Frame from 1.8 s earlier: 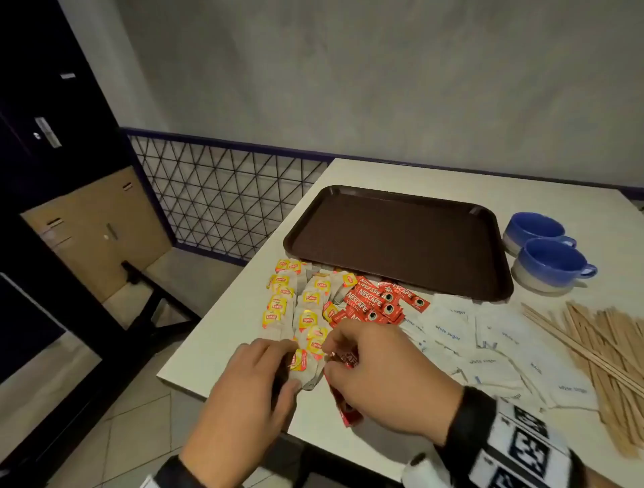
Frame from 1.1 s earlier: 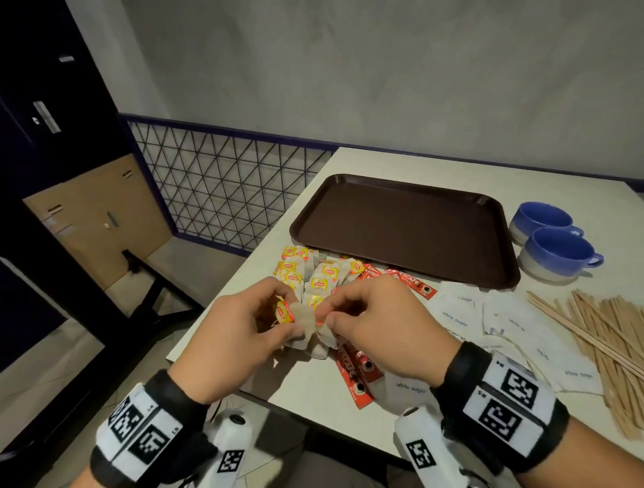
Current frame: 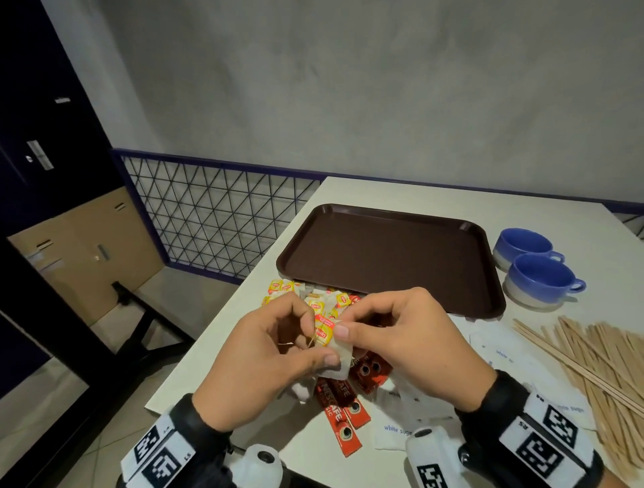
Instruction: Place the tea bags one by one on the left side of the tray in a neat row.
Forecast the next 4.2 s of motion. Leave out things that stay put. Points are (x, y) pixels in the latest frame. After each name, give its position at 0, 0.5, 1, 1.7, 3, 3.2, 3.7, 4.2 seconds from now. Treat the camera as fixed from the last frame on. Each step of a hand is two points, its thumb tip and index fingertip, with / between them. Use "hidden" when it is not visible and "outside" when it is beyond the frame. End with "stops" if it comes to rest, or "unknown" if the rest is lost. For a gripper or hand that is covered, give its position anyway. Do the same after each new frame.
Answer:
tea bag with yellow tag: (333, 349) (358, 318) (353, 336) (366, 324) (356, 357) (360, 352) (345, 320) (335, 312)
tea bag with yellow tag: hidden hidden hidden hidden (351, 326) (351, 319) (332, 294) (320, 282)
left hand: (338, 358)/(310, 337) (330, 321)/(333, 305) (332, 326)/(338, 311) (346, 347)/(356, 341) (351, 356)/(348, 352) (347, 347)/(345, 347) (335, 314)/(333, 314) (319, 297)/(318, 306)
right hand: (337, 326)/(339, 329) (373, 300)/(368, 302) (366, 317)/(359, 322) (379, 305)/(370, 310) (371, 334)/(366, 330) (370, 327)/(370, 322) (346, 355)/(367, 337) (368, 338)/(366, 330)

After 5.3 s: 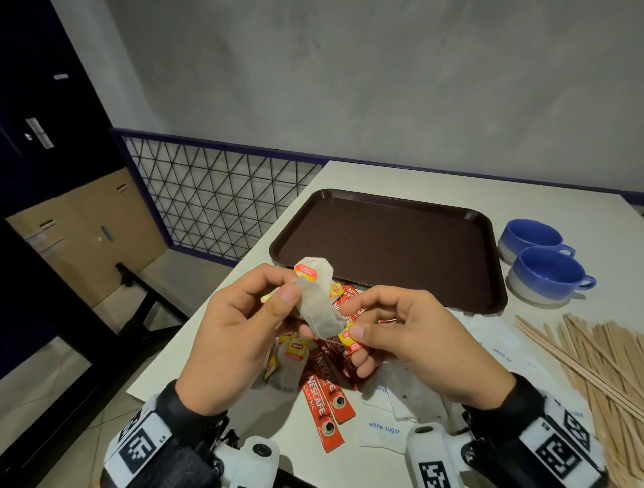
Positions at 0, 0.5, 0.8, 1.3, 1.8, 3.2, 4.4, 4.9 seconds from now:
tea bag with yellow tag: (320, 310) (330, 331) (337, 334) (349, 330) (351, 337) (329, 315) (334, 323) (343, 330)
tea bag with yellow tag: (313, 274) (332, 294) (335, 301) hidden hidden (319, 279) (324, 283) hidden
left hand: (294, 290)/(303, 293) (307, 306)/(315, 312) (320, 316)/(325, 319) (338, 321)/(336, 328) (345, 335)/(339, 338) (308, 292)/(316, 299) (317, 304)/(317, 309) (329, 311)/(327, 307)
right hand: (355, 332)/(345, 319) (364, 316)/(355, 308) (371, 307)/(366, 302) (364, 307)/(364, 293) (367, 304)/(360, 291) (340, 339)/(352, 310) (348, 319)/(351, 329) (354, 309)/(355, 319)

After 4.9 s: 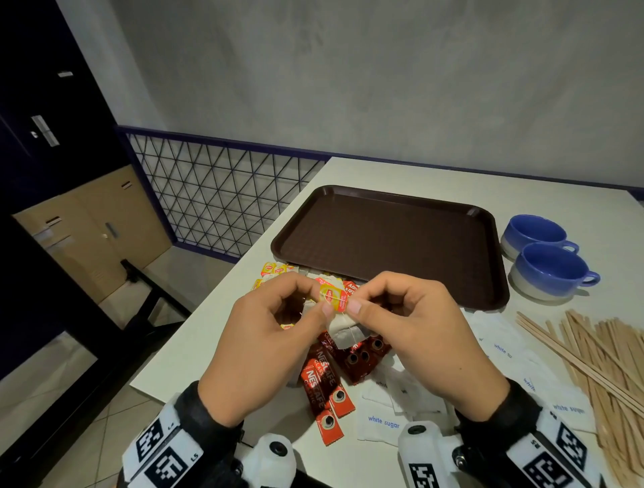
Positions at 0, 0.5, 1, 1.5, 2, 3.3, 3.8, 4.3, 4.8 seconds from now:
tea bag with yellow tag: (342, 324) (336, 326) (344, 347) (339, 333) (329, 320) (334, 283) (340, 198) hidden hidden
tea bag with yellow tag: hidden hidden hidden hidden hidden (301, 300) (265, 299) hidden hidden
left hand: (328, 306)/(326, 301) (326, 311)/(321, 311) (336, 327)/(333, 330) (335, 324)/(332, 328) (335, 328)/(330, 333) (299, 304)/(309, 309) (266, 312)/(269, 296) unknown
right hand: (353, 304)/(354, 314) (345, 309)/(346, 318) (343, 324)/(344, 328) (344, 323)/(348, 320) (338, 311)/(337, 293) (344, 274)/(339, 258) (343, 194)/(339, 187) unknown

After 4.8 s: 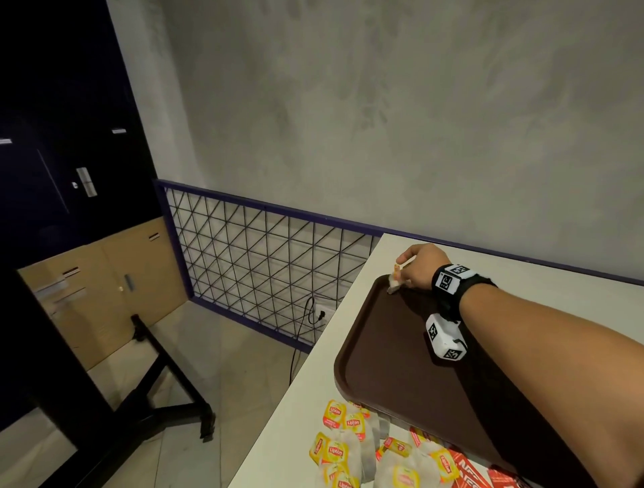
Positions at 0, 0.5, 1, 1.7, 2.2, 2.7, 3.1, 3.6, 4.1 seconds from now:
tea bag with yellow tag: hidden hidden hidden hidden (468, 360) outside outside outside outside

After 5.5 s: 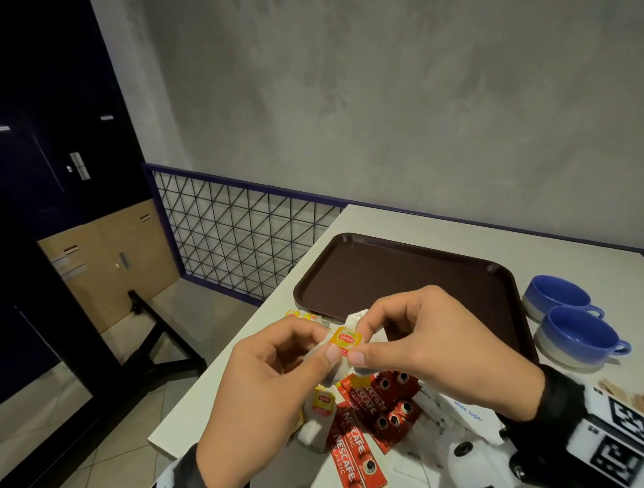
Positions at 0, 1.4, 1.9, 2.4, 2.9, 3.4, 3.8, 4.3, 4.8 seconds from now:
tea bag with yellow tag: (352, 337) (344, 321) (365, 226) (345, 244) (347, 238) stops
tea bag with yellow tag: (334, 368) (316, 308) (296, 336) (291, 334) (286, 333) (282, 332) (308, 327) (322, 358) (347, 362)
left hand: (348, 354)/(339, 350) (297, 340)/(306, 313) (288, 360)/(291, 340) (385, 482)/(346, 358) unknown
right hand: (349, 356)/(359, 350) (352, 311)/(353, 302) (371, 224)/(373, 224) (351, 239)/(353, 242) (345, 232)/(353, 231) (334, 229)/(331, 230) (316, 336)/(303, 316) (328, 355)/(317, 318) (343, 379)/(339, 325)

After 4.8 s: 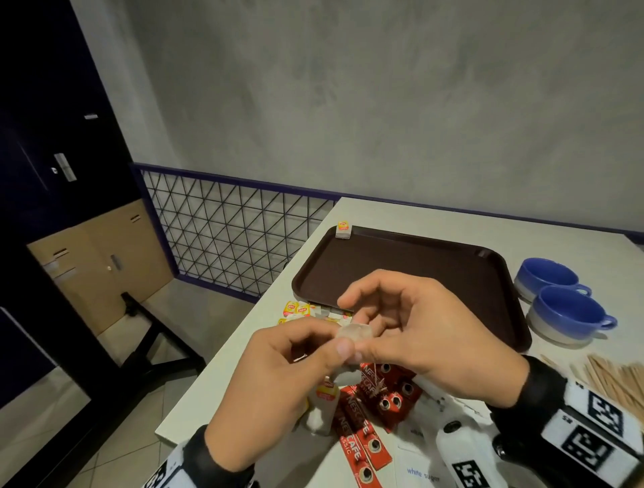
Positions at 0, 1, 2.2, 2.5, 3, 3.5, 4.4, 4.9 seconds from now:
tea bag with yellow tag: (351, 344) (332, 336) (336, 360) (335, 349) (321, 336) (343, 364) (344, 359) (340, 356)
left hand: (345, 337)/(349, 350) (319, 325)/(319, 325) (329, 340)/(330, 345) (319, 329)/(327, 337) (304, 321)/(317, 326) (330, 350)/(333, 353) (339, 348)/(346, 361) (322, 334)/(338, 349)
right hand: (347, 361)/(342, 309) (342, 378)/(346, 389) (382, 388)/(345, 376) (351, 428)/(330, 383) (346, 425)/(339, 399) (367, 350)/(347, 335) (357, 356)/(355, 347) (360, 357)/(351, 351)

